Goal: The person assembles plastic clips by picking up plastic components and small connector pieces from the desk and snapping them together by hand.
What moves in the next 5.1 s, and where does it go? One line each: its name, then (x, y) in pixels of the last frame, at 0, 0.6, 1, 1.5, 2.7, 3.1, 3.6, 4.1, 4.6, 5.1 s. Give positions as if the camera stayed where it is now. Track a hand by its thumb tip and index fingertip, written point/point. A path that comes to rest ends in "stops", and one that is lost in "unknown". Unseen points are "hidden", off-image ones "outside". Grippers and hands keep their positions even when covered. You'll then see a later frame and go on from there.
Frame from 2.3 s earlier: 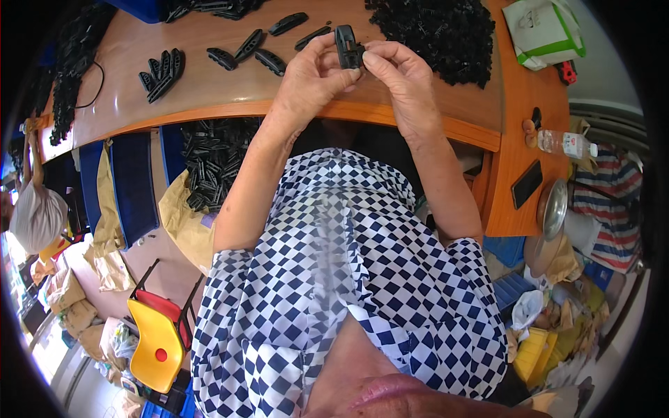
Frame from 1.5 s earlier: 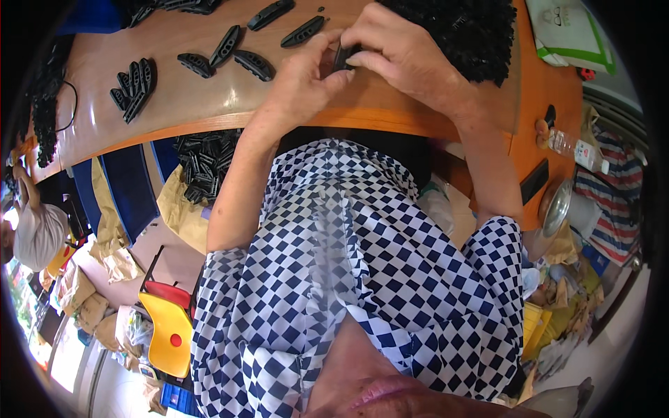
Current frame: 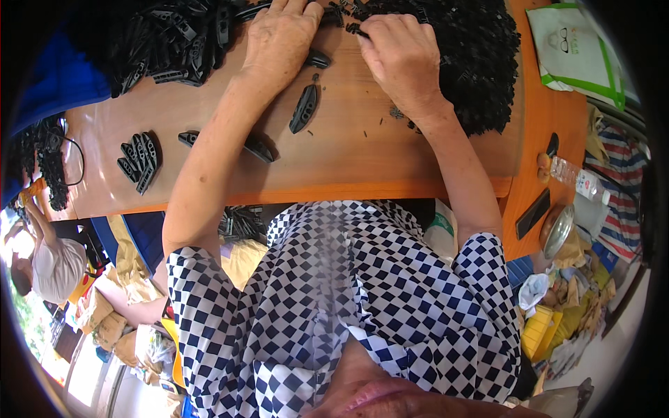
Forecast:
black plastic clip: (330, 17) (367, 65) (379, 98) (370, 119) (366, 126) (360, 124) (333, 92) (329, 82) (333, 104) (337, 126)
small black connector piece: (355, 29) (394, 69) (402, 98) (390, 112) hidden hidden hidden hidden hidden hidden
left hand: (305, 23)/(311, 12) (359, 71)/(361, 53) (366, 105)/(374, 82) (349, 110)/(374, 100) (367, 134)/(375, 107) (361, 134)/(365, 94) (348, 114)/(330, 63) (334, 126)/(325, 63) (341, 130)/(332, 75) (351, 131)/(343, 82)
right hand: (361, 39)/(362, 33) (410, 80)/(411, 76) (405, 112)/(414, 116) (403, 100)/(399, 94) (380, 115)/(373, 110) (364, 120)/(359, 110) (349, 104)/(350, 91) (344, 106)/(332, 92) (335, 109)/(317, 96) (339, 117)/(329, 110)

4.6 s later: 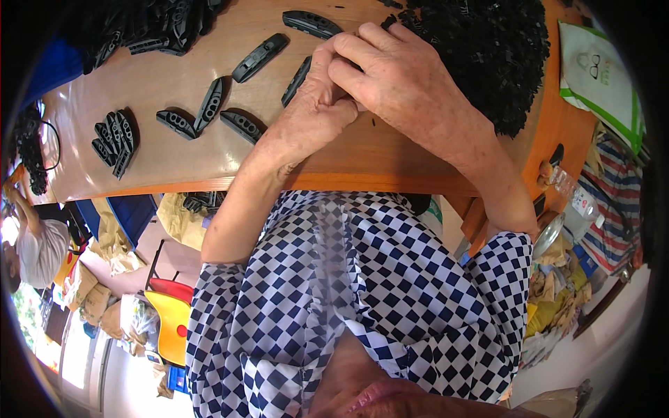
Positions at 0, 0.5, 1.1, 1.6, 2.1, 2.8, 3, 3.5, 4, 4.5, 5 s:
black plastic clip: (355, 74) (357, 100) (349, 78) (350, 82) (349, 84) (172, 90) hidden hidden hidden hidden hidden
black plastic clip: (177, 123) (177, 123) (177, 123) (177, 123) (177, 123) (158, 130) (154, 132) hidden hidden hidden hidden
black plastic clip: (243, 124) (243, 124) (243, 124) (243, 124) (243, 124) (243, 124) (243, 124) (162, 181) hidden hidden hidden
black plastic clip: (260, 57) (260, 57) (260, 57) (260, 57) (260, 57) (260, 57) (260, 57) (149, 163) hidden hidden hidden
black plastic clip: (296, 80) (296, 80) (296, 80) (296, 80) (296, 80) (296, 80) (272, 98) hidden hidden hidden hidden
bunch of black plastic clips: (115, 141) (115, 141) (115, 141) (115, 141) (115, 141) (115, 141) (103, 163) (135, 167) (144, 191) hidden hidden
left hand: (359, 104)/(355, 41) (370, 107)/(368, 50) (365, 109)/(343, 51) (368, 114)/(344, 55) (364, 112)/(345, 61) (185, 88)/(168, 76) (165, 113)/(139, 103) (128, 113)/(128, 98) (136, 185)/(134, 177) (191, 24)/(175, 12) (226, 16)/outside
right hand: (355, 80)/(337, 62) (362, 90)/(353, 82) (364, 90)/(360, 86) (365, 98)/(362, 92) (342, 99)/(337, 68) (322, 72)/(273, 9) (289, 110)/(228, 59) (190, 151)/(141, 138) (179, 208)/(152, 200) (296, 22)/outside outside

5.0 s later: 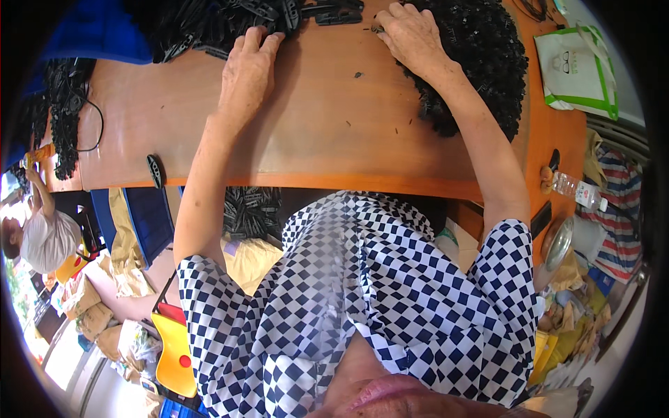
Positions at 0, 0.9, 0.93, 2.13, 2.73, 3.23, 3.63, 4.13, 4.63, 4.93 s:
black plastic clip: hidden (314, 104) (318, 106) (347, 127) (358, 157) (355, 129) (356, 108) (342, 87) (329, 68) (341, 96)
black plastic clip: hidden hidden hidden hidden hidden hidden (333, 20) (342, 22) (354, 55) (359, 84)
small black connector piece: hidden (340, 93) (341, 96) (359, 118) hidden hidden hidden hidden hidden hidden
small black connector piece: hidden hidden hidden hidden hidden hidden (368, 45) (361, 50) (380, 67) (378, 85)
left hand: (270, 55)/(279, 31) (295, 95)/(311, 82) (299, 99)/(314, 84) (351, 143)/(345, 108) (355, 162)/(363, 127) (359, 147)/(350, 103) (362, 130)/(356, 89) (330, 29)/(326, 12) (359, 76)/(348, 60) (377, 106)/(361, 80)
right hand: (384, 32)/(391, 27) (353, 103)/(355, 97) (355, 105)/(356, 99) (376, 120)/(370, 116) (370, 141)/(361, 142) (352, 135)/(348, 112) (354, 115)/(346, 95) (375, 54)/(374, 50) (395, 80)/(395, 73) (390, 98)/(393, 95)

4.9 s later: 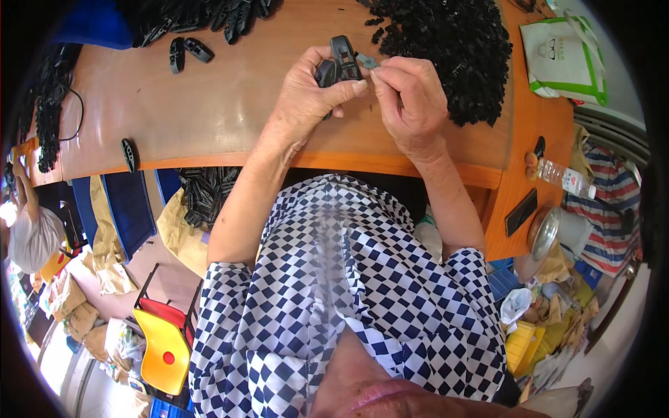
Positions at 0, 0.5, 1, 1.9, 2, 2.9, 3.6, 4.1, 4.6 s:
black plastic clip: (325, 74) (330, 86) (326, 89) hidden hidden (207, 98) stops
black plastic clip: (345, 60) (346, 69) (342, 68) hidden hidden (165, 102) stops
black plastic clip: (199, 49) (199, 49) (199, 49) (199, 49) (199, 49) (209, 49) (311, 65) (312, 70) (324, 66)
small black connector piece: hidden hidden hidden hidden hidden (348, 59) (326, 64) (327, 68) hidden
left hand: (364, 85)/(347, 59) (363, 93)/(343, 55) (355, 96)/(335, 52) (273, 126)/(271, 108) (261, 131)/(257, 112) (206, 58)/(209, 44) (331, 82)/(313, 55) (325, 89)/(307, 56) (333, 93)/(321, 57)
right hand: (378, 77)/(382, 72) (362, 85)/(368, 84) (352, 92)/(362, 86) (378, 48)/(391, 40) (379, 46)/(389, 40) (352, 67)/(352, 62) (330, 74)/(328, 69) (326, 82)/(326, 76) (323, 80)/(321, 59)

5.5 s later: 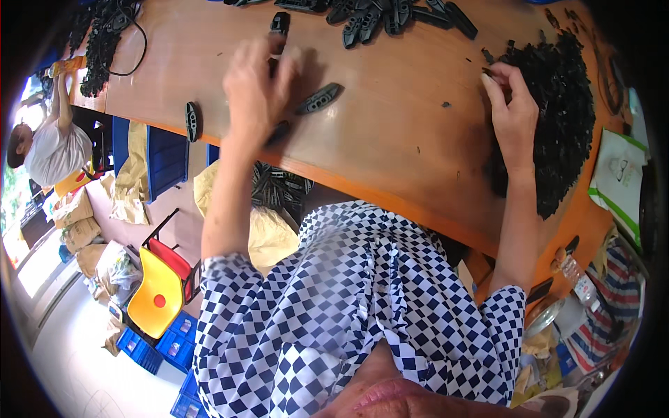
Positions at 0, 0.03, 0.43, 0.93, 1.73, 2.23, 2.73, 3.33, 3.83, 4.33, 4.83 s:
black plastic clip: (279, 28) (279, 28) (284, 6) (435, 85) (434, 123) (443, 107) (464, 89) (456, 71) (450, 56) (433, 100) (431, 101)
black plastic clip: hidden hidden hidden hidden hidden hidden hidden (475, 35) (493, 60) (479, 98) (472, 100)
small black connector piece: (488, 72) (487, 71) (471, 101) (464, 110) hidden hidden hidden hidden hidden hidden hidden
small black connector piece: hidden hidden hidden hidden hidden hidden hidden hidden (511, 83) (489, 97) hidden
left hand: (296, 53)/(284, 41) (288, 41)/(272, 31) (283, 18)/(272, 12) (440, 112)/(436, 84) (428, 140)/(439, 101) (447, 133)/(444, 84) (461, 112)/(469, 74) (458, 18)/(464, 12) (489, 59)/(485, 48) (467, 88)/(470, 73) (463, 98)/(467, 78)
right hand: (488, 75)/(490, 71) (488, 72)/(488, 69) (482, 102)/(475, 95) (467, 118)/(465, 110) (447, 133)/(449, 131) (442, 114)/(436, 90) (471, 95)/(461, 75) (510, 76)/(511, 75) (516, 92)/(510, 83) (491, 106)/(487, 99) (477, 106)/(477, 104)

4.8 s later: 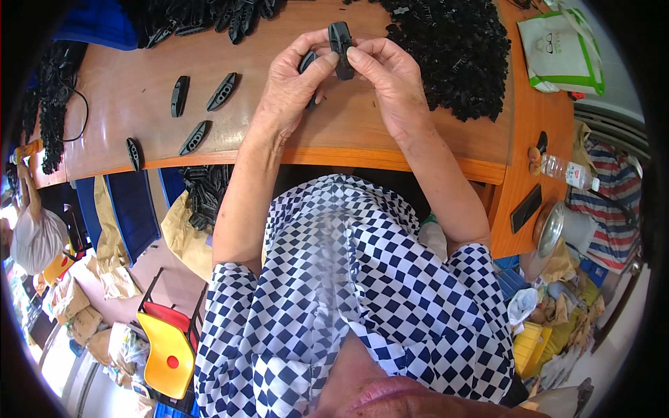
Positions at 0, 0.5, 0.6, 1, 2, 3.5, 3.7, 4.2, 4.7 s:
black plastic clip: (308, 73) (328, 68) (333, 70) (321, 82) (288, 106) (175, 98) stops
black plastic clip: (341, 50) (349, 52) (354, 53) (374, 59) (300, 93) (226, 117) stops
black plastic clip: hidden hidden hidden hidden hidden (257, 35) (255, 36) (295, 53) (329, 74)
small black connector piece: hidden hidden hidden hidden hidden (354, 2) (345, 2) (331, 43) (339, 66)
left hand: (335, 54)/(336, 35) (356, 74)/(343, 39) (358, 74)/(345, 40) (293, 55)/(316, 58) (292, 79)/(289, 68) (253, 47)/(242, 37) (249, 47)/(238, 36) (317, 67)/(298, 51) (316, 71)/(329, 58)
right hand: (351, 54)/(353, 53) (347, 56)/(340, 43) (349, 58)/(341, 47) (371, 55)/(369, 49) (312, 100)/(310, 73) (376, 5)/(372, 5) (357, 4)/(356, 1) (345, 54)/(347, 47) (351, 79)/(352, 75)

